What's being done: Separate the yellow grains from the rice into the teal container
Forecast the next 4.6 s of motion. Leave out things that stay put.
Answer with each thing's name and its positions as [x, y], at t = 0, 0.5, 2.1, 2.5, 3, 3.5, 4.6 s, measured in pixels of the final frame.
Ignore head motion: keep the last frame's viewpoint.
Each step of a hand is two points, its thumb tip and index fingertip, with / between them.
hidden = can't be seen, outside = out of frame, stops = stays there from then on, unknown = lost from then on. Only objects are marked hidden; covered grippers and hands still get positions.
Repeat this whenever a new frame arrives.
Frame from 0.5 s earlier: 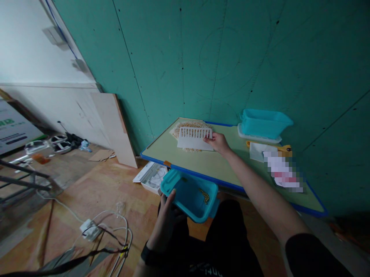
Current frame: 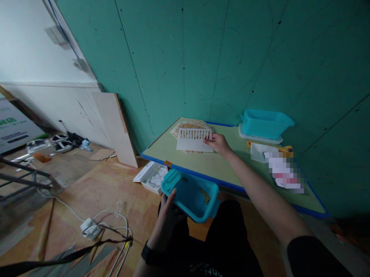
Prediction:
white slotted plastic divider: [195, 140] [194, 141] [192, 147] [192, 148] [192, 149] [192, 149] [236, 157]
right hand: [198, 141]/[203, 139] [197, 142]/[202, 140] [197, 147]/[200, 145] [197, 147]/[200, 146] [198, 149]/[200, 146] [198, 150]/[201, 147] [243, 158]/[244, 158]

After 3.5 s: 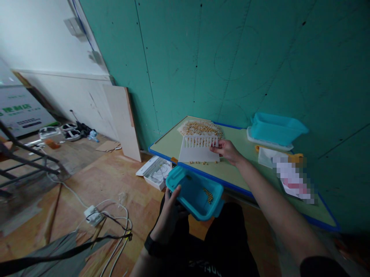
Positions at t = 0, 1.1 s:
white slotted plastic divider: [199, 148] [244, 159]
right hand: [206, 150]/[208, 147] [251, 162]/[252, 162]

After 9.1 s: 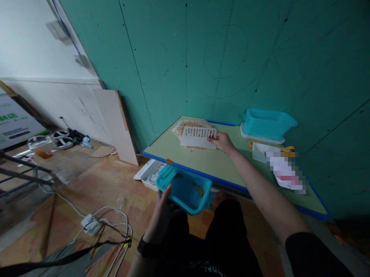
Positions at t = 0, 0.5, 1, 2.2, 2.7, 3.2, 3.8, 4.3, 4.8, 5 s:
teal container with yellow grains: hidden hidden [190, 193] [194, 194] [195, 193] [196, 193] [183, 187] [182, 187] [179, 186] [178, 185]
white slotted plastic divider: [199, 138] [198, 138] [209, 137] [222, 150] [228, 154] [227, 174] [213, 159] [211, 151] [201, 142] [198, 143]
right hand: [203, 139]/[206, 138] [202, 140]/[206, 139] [212, 138]/[217, 139] [227, 151]/[230, 152] [234, 156]/[236, 159] [236, 182]/[232, 181] [219, 163]/[219, 165] [217, 156]/[219, 158] [206, 145]/[209, 148] [202, 146]/[205, 148]

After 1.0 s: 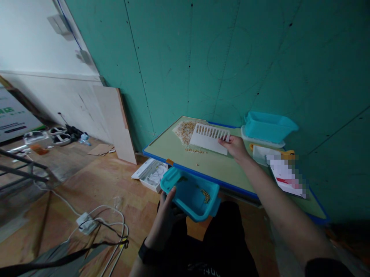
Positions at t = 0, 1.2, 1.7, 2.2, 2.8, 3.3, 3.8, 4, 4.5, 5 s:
teal container with yellow grains: [190, 194] [194, 195] [194, 194] [195, 194] [183, 188] [181, 188] [179, 186] stops
white slotted plastic divider: [210, 138] [223, 151] [229, 156] [228, 176] [213, 161] [212, 153] [202, 142] [199, 143] stops
left hand: [176, 183]/[170, 183] [179, 186]/[174, 182] [180, 185]/[175, 182] [181, 183]/[174, 180] [168, 179]/[166, 180] [166, 179]/[165, 180] [164, 179]/[161, 180] stops
right hand: [213, 140]/[218, 140] [229, 153]/[231, 154] [235, 159]/[237, 161] [237, 185]/[233, 184] [220, 165]/[220, 167] [218, 158]/[220, 159] [207, 147]/[210, 149] [203, 147]/[206, 150] stops

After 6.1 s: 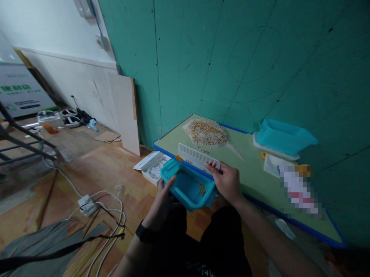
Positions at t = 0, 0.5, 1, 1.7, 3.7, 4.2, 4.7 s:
white slotted plastic divider: [199, 159] [214, 142] [213, 143] [213, 143] [211, 145] [209, 147] [210, 150]
right hand: [206, 164]/[205, 167] [219, 143]/[222, 145] [217, 145]/[221, 146] [216, 144]/[222, 146] [216, 147]/[219, 147] [215, 150]/[218, 149] [216, 153]/[218, 152]

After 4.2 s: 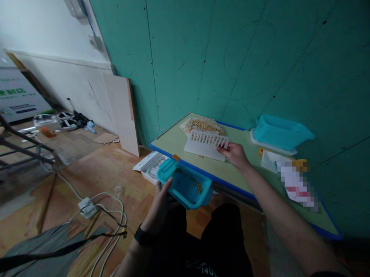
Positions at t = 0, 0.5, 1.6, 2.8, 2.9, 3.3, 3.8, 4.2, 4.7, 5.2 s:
teal container with yellow grains: hidden hidden [200, 190] [182, 183] [182, 183] [182, 182] [182, 183] [181, 181] [179, 182] [177, 183]
white slotted plastic divider: [206, 145] [207, 148] [214, 166] [206, 144] [205, 145] [203, 146] [200, 149] [198, 157] [179, 160] [179, 153]
right hand: [212, 148]/[215, 147] [213, 151]/[215, 150] [221, 171]/[220, 172] [211, 148]/[213, 153] [210, 149]/[212, 154] [209, 150]/[211, 155] [207, 152]/[207, 156] [205, 161]/[205, 165] [195, 169]/[185, 165] [192, 164]/[182, 157]

